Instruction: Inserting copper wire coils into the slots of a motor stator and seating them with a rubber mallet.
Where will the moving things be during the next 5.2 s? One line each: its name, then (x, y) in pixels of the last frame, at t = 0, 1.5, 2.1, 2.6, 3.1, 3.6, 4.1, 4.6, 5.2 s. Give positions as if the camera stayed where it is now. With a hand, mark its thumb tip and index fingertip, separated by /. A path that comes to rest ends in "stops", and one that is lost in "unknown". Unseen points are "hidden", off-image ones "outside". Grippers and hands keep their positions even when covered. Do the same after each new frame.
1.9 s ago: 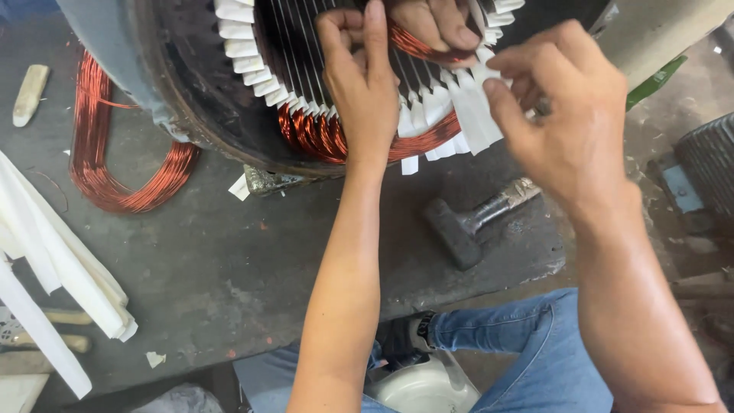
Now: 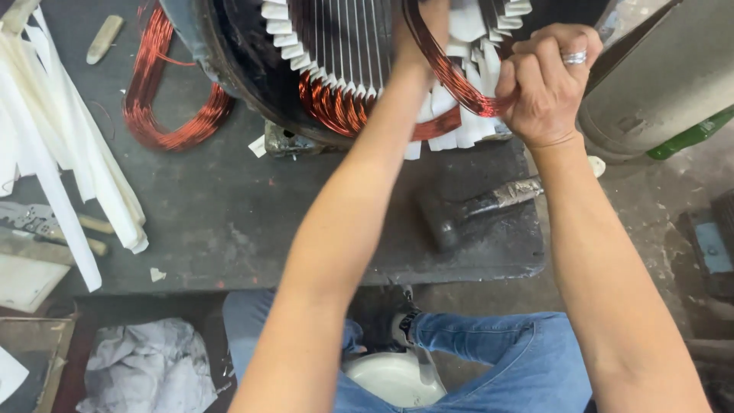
copper wire coil: (459, 86) (446, 100) (448, 103) (458, 102) (465, 99) (461, 113) (438, 126) (434, 118) (424, 121)
right hand: (510, 64)/(519, 69) (501, 61)/(505, 67) (508, 62)/(507, 56) (514, 59)/(516, 56) (526, 54)/(526, 59) (506, 62)/(519, 70) (456, 120)/(484, 131) (455, 112)/(472, 124) (433, 131)/(464, 131)

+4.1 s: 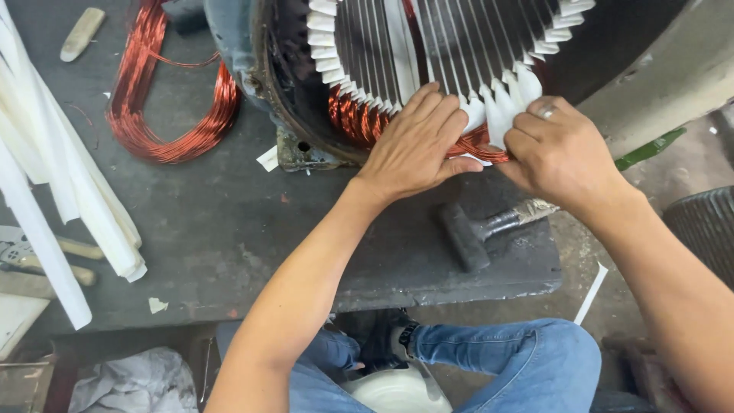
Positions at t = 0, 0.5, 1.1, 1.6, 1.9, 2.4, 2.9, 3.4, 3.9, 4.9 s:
copper wire coil: (473, 147) (460, 138) (463, 143) (463, 139) (456, 141) (459, 145) stops
left hand: (484, 172)/(453, 136) (473, 152)/(433, 142) (448, 123)/(439, 107) (414, 99)/(446, 113) (415, 103)/(443, 120) (411, 104)/(439, 120) (412, 103)/(438, 121) (410, 104)/(437, 122) (411, 103)/(439, 121) (417, 104)/(441, 125)
right hand: (494, 143)/(524, 154) (482, 132)/(499, 145) (477, 154)/(506, 154) (474, 163)/(504, 157) (468, 154)/(490, 152) (462, 145)/(486, 137) (462, 144)/(485, 139) (461, 146)/(485, 141) (461, 145)/(485, 140) (467, 147)/(487, 144)

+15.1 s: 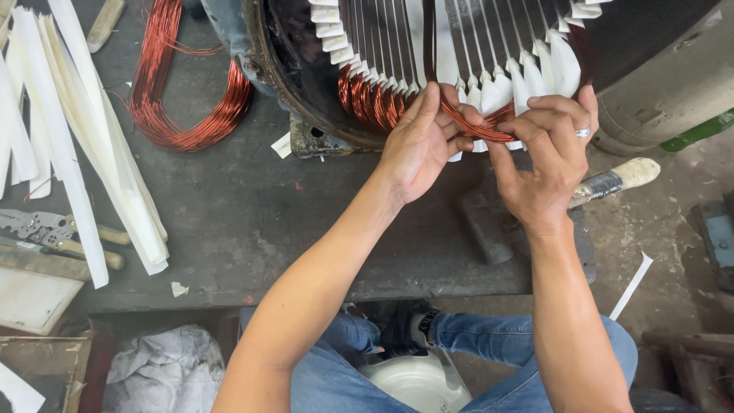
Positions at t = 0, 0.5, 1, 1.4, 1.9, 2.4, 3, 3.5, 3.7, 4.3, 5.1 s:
left hand: (433, 86)/(454, 104) (433, 85)/(454, 105) (434, 87)/(454, 108) (437, 89)/(465, 112) (446, 98)/(475, 123) (457, 100)/(473, 133) (456, 107)/(461, 148) stops
right hand: (490, 129)/(503, 130) (491, 129)/(502, 130) (491, 129)/(505, 129) (482, 147)/(507, 124) (474, 136)/(501, 147) (470, 142)/(498, 152) (456, 136)/(478, 145) (459, 136)/(470, 132) stops

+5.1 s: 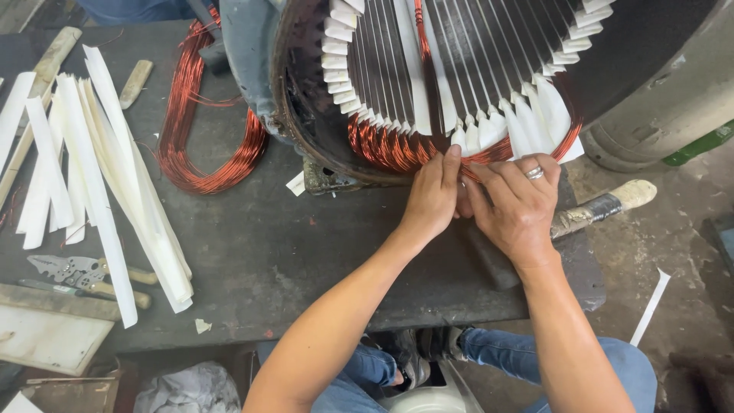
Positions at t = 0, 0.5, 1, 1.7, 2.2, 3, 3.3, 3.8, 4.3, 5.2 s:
copper wire coil: (467, 168) (467, 167) (457, 155) (463, 162) stops
right hand: (464, 173)/(472, 168) (464, 172)/(474, 168) (459, 168)/(458, 158) (468, 173)/(466, 163) (470, 175)/(467, 165) stops

